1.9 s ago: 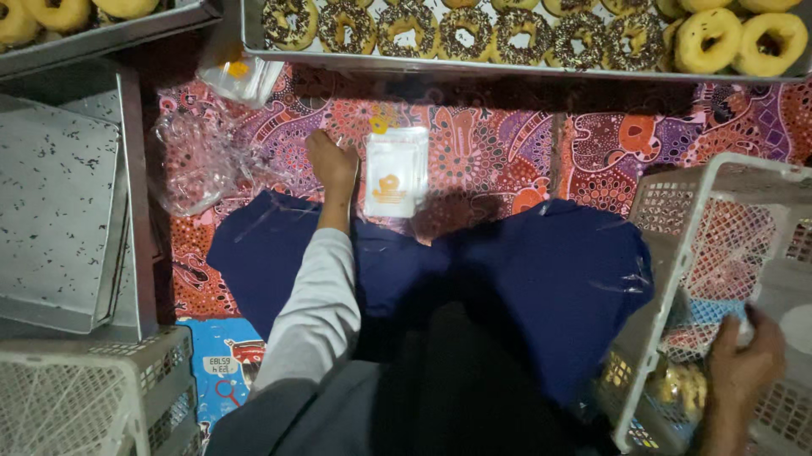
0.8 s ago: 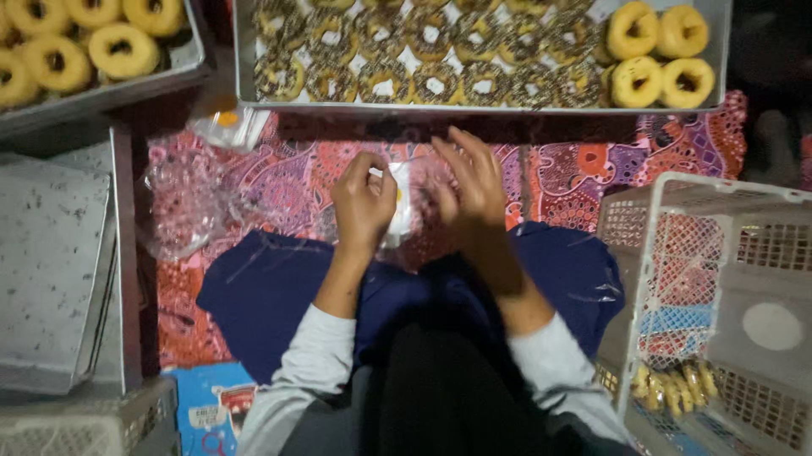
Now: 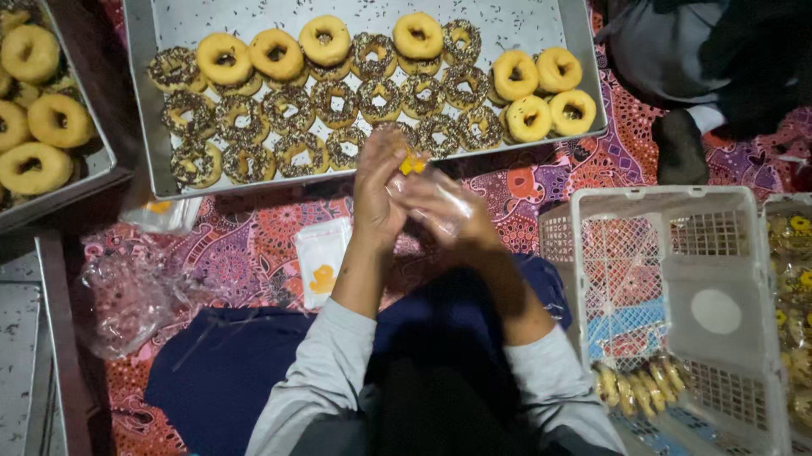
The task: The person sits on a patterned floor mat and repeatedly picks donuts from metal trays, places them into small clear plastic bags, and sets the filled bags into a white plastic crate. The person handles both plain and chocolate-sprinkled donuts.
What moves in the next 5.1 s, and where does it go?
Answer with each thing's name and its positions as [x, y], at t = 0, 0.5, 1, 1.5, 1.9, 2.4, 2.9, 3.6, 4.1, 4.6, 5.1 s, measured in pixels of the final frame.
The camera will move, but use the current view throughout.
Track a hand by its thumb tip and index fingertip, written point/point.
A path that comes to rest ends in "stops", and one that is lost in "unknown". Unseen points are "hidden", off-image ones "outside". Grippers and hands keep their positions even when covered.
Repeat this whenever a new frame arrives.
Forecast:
chocolate-sprinkled donut: [528, 119] [516, 143] [354, 197] [286, 245] [227, 418] [223, 411] [266, 410] [249, 360] [339, 297] [405, 250] [405, 250]
clear plastic bag with yellow logo: [422, 184] [368, 160] [352, 189] [293, 238] [233, 408] [228, 402] [261, 400] [251, 358] [339, 296] [405, 250] [405, 250]
clear plastic bag with yellow logo: hidden hidden hidden hidden hidden hidden hidden hidden hidden [351, 270] [345, 207]
left hand: [397, 155]/[388, 143] [320, 145]/[357, 132] [310, 195]/[346, 153] [360, 324]/[331, 291] [193, 411]/[208, 396] [188, 424]/[191, 413] [181, 429]/[194, 403] [225, 392]/[225, 393] [321, 262]/[320, 254] [328, 249]/[325, 240] [298, 189]/[287, 178]
right hand: [423, 211]/[413, 190] [512, 165]/[533, 123] [375, 237]/[383, 192] [318, 272]/[307, 231] [215, 409]/[219, 400] [200, 381]/[178, 360] [253, 388]/[246, 379] [280, 332]/[280, 329] [362, 247]/[371, 223] [353, 271]/[349, 249] [396, 169]/[393, 164]

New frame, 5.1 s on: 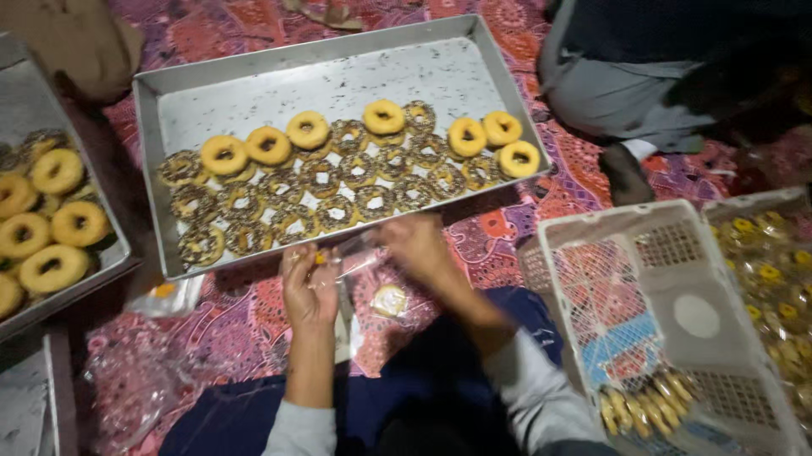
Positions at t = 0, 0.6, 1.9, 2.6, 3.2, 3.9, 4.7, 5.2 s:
chocolate-sprinkled donut: [467, 136] [367, 259] outside outside outside hidden hidden hidden
clear plastic bag with yellow logo: [345, 260] [300, 243] outside outside outside hidden hidden hidden
clear plastic bag with yellow logo: hidden hidden hidden hidden hidden [341, 334] [309, 306] [287, 304]
left hand: [305, 248]/[296, 241] [255, 246]/[276, 229] outside outside outside [336, 333]/[334, 324] [299, 320]/[300, 315] [272, 313]/[269, 308]
right hand: [383, 223]/[381, 221] [355, 273]/[364, 228] outside outside [245, 455]/[256, 445] [362, 303]/[368, 280] [316, 296]/[308, 289] [310, 298]/[303, 284]

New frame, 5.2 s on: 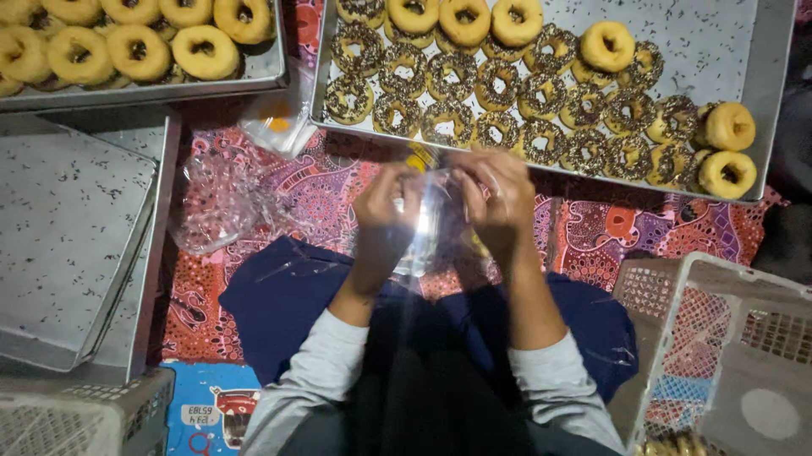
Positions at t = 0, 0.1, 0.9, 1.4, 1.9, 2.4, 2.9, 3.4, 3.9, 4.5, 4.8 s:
chocolate-sprinkled donut: [466, 242] [466, 242] [466, 242] [466, 242] [466, 242] [466, 242] [466, 242] [466, 242] [466, 242] [518, 253] [693, 385]
chocolate-sprinkled donut: hidden hidden hidden [465, 233] [465, 233] [465, 233] [465, 233] [465, 233] [465, 233] [526, 249] [699, 381]
chocolate-sprinkled donut: [414, 11] [414, 11] outside [277, 92] [246, 253] [238, 300] [230, 342] [227, 332] [408, 249] [536, 247] [705, 377]
clear plastic bag with yellow logo: [466, 241] [466, 241] [466, 241] [466, 241] [466, 241] [466, 241] [466, 241] [466, 241] [466, 241] [517, 253] [692, 384]
clear plastic bag with yellow logo: hidden hidden hidden [465, 233] [465, 233] [465, 233] [465, 233] [465, 233] [465, 233] [524, 249] [697, 381]
clear plastic bag with yellow logo: [431, 181] [417, 169] [295, 72] [306, 95] [281, 233] [251, 300] [261, 298] [256, 301] [412, 243] [523, 243] [702, 374]
left hand: [411, 182]/[411, 175] [411, 175]/[411, 171] [253, 60]/[273, 54] [246, 87]/[280, 48] [303, 264]/[301, 245] [244, 306]/[251, 296] [238, 327]/[244, 310] [232, 327]/[241, 327] [388, 253]/[381, 246] [501, 257]/[502, 232] [419, 211]/[417, 192]
right hand: [457, 187]/[461, 168] [460, 195]/[455, 177] outside [318, 135]/[331, 86] [305, 247]/[302, 210] [256, 332]/[246, 319] [299, 309]/[291, 278] [283, 295]/[288, 295] [428, 239]/[425, 235] [527, 253]/[526, 233] [684, 377]/[723, 366]

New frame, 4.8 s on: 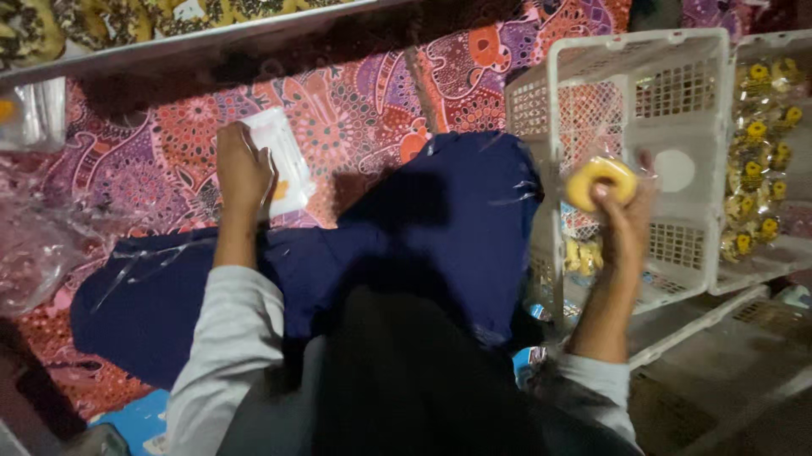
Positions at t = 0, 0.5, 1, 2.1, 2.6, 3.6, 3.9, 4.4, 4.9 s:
chocolate-sprinkled donut: outside outside outside outside [219, 128] [143, 324] [124, 374] [111, 336] [171, 278]
clear plastic bag with yellow logo: [275, 161] [271, 157] [254, 161] [236, 89] [196, 118] [124, 318] [106, 368] [108, 334] [172, 278]
left hand: [269, 149]/[252, 129] [252, 151]/[250, 146] [243, 153]/[206, 121] [168, 76]/[203, 61] [134, 104]/[143, 51] [144, 339]/[146, 327] [86, 377]/[83, 361] [101, 355]/[109, 346] [176, 302]/[174, 302]
right hand: [586, 191]/[620, 161] [575, 160]/[562, 167] [270, 149]/[264, 130] outside [251, 158]/[240, 72] [120, 368]/[86, 358] [155, 316]/[132, 293] [138, 301]/[125, 300] [216, 243]/[217, 241]

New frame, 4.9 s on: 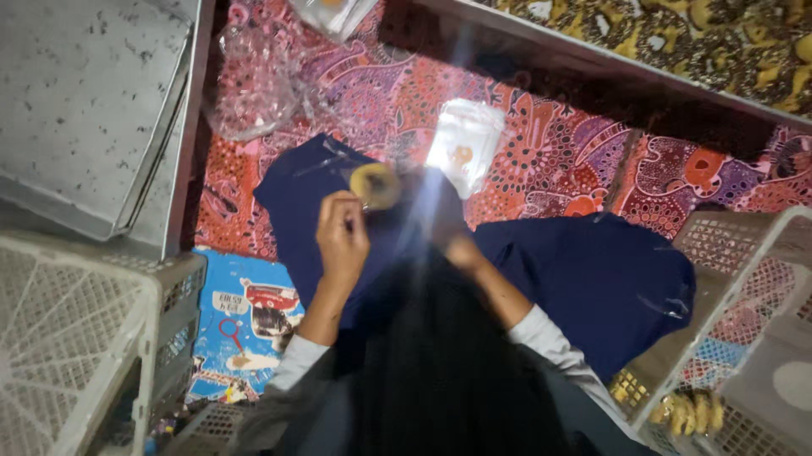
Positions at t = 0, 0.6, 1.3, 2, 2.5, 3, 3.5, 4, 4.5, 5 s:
chocolate-sprinkled donut: [374, 185] [461, 177] [541, 169] stops
chocolate-sprinkled donut: outside outside outside outside outside outside [537, 99] [480, 115] [328, 235] [334, 230]
clear plastic bag with yellow logo: [374, 185] [459, 177] [540, 169] stops
clear plastic bag with yellow logo: hidden [474, 142] [465, 152] [500, 133] [553, 105] [519, 66] [519, 82] [472, 108] [334, 230] [336, 214]
left hand: [359, 204]/[358, 203] [470, 140]/[464, 134] [446, 141]/[453, 136] [468, 110]/[469, 97] [517, 80]/[507, 66] [463, 39]/[498, 42] [470, 54]/[499, 22] [480, 163]/[475, 144] [314, 204]/[329, 196] [334, 209]/[341, 199]
right hand: [407, 180]/[407, 178] [523, 128]/[540, 111] [560, 131]/[572, 121] [524, 128]/[537, 111] [621, 108]/[619, 91] outside [510, 135]/[559, 72] [477, 149]/[495, 85] [358, 219]/[357, 216] [353, 180]/[339, 144]

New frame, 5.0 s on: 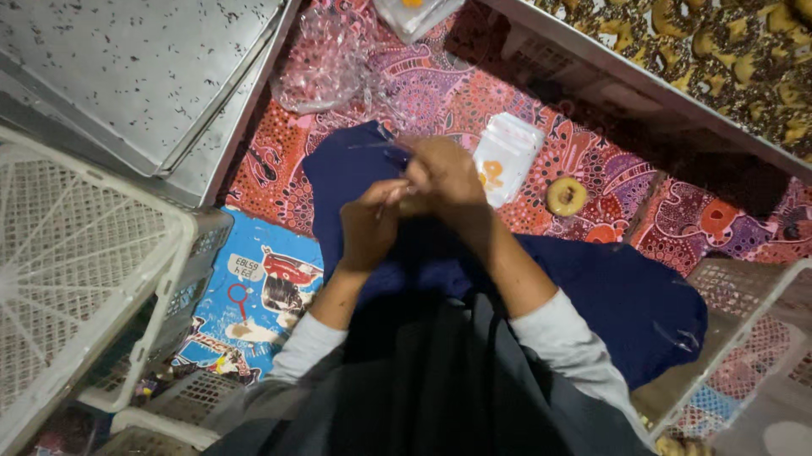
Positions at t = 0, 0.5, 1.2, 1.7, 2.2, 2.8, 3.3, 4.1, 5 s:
chocolate-sprinkled donut: [403, 204] [413, 198] [379, 199] [384, 188] [521, 181] [602, 188] [602, 188] [602, 188] hidden
clear plastic bag with yellow logo: [403, 193] [413, 192] [374, 186] [384, 186] [518, 183] [602, 188] [602, 188] [602, 188] hidden
clear plastic bag with yellow logo: hidden hidden hidden hidden hidden [513, 162] [550, 137] outside outside
left hand: [393, 192]/[399, 186] [394, 192]/[399, 182] [360, 195]/[362, 180] [344, 194]/[352, 195] [496, 181]/[492, 179] [501, 166]/[509, 155] [528, 115]/[525, 88] outside [736, 1]/outside
right hand: [417, 169]/[413, 134] [435, 155]/[429, 130] [421, 196]/[422, 164] [408, 179]/[407, 180] [528, 180]/[524, 172] [541, 151]/[568, 135] [565, 144]/[580, 124] [779, 9]/outside outside

